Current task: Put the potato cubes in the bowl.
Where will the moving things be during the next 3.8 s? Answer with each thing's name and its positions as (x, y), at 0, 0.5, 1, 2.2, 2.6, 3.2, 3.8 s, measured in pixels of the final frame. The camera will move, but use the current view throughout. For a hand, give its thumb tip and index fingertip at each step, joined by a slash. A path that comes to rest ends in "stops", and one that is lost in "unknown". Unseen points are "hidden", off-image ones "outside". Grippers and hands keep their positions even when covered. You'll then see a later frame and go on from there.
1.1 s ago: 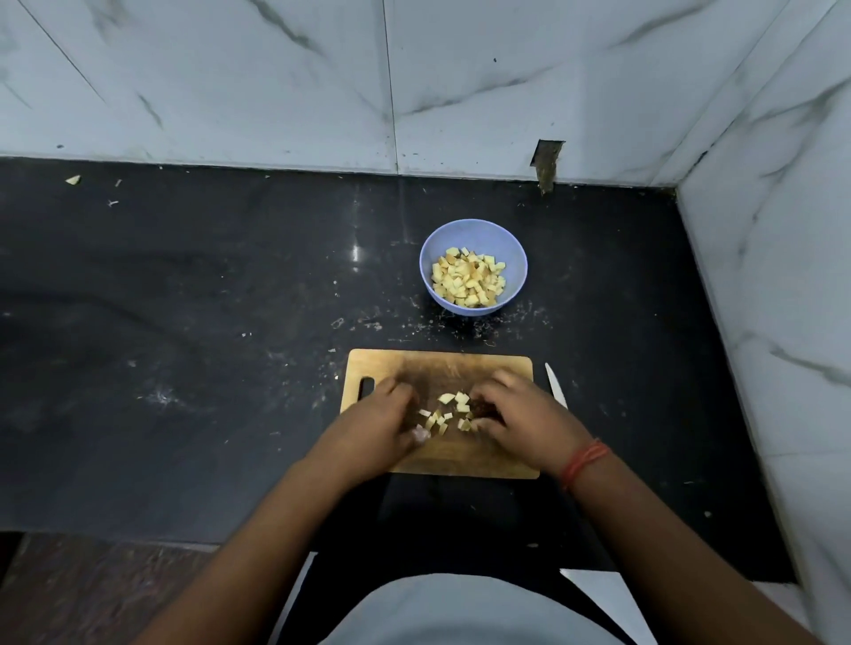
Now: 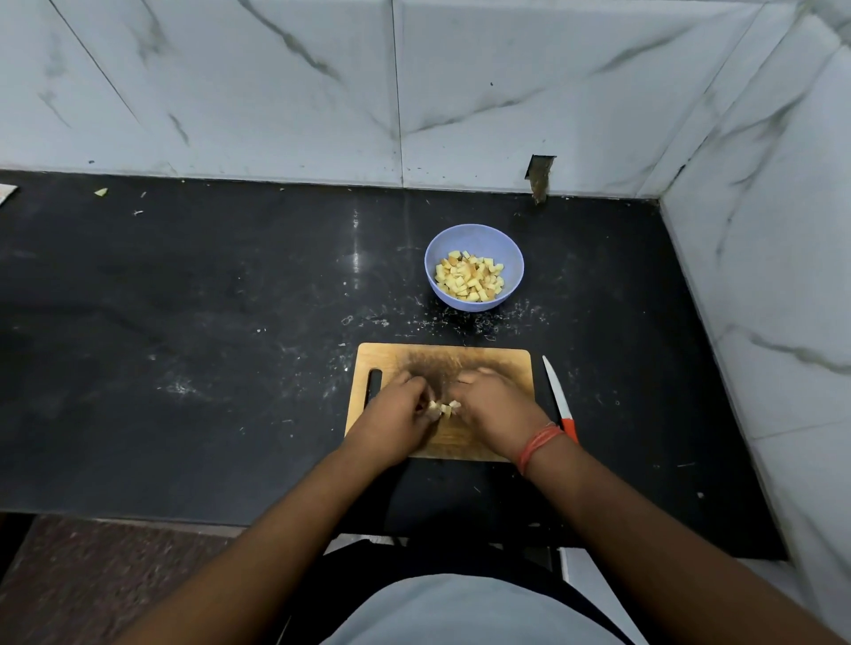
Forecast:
handful of potato cubes: (445, 408) (479, 276) hidden hidden hidden hidden hidden
small bunch of potato cubes: (438, 407) (438, 407) (438, 407) hidden (468, 373) hidden hidden
left hand: (437, 410)/(433, 403) (463, 285)/(459, 281) (444, 322)/(445, 316) (431, 413)/(424, 411) (437, 377)/(437, 375) (433, 322)/(437, 317) (436, 320)/(439, 315)
right hand: (456, 407)/(447, 403) (487, 276)/(485, 270) (489, 273)/(477, 270) (444, 414)/(443, 413) (468, 381)/(471, 373) (466, 351)/(458, 346) (472, 314)/(465, 307)

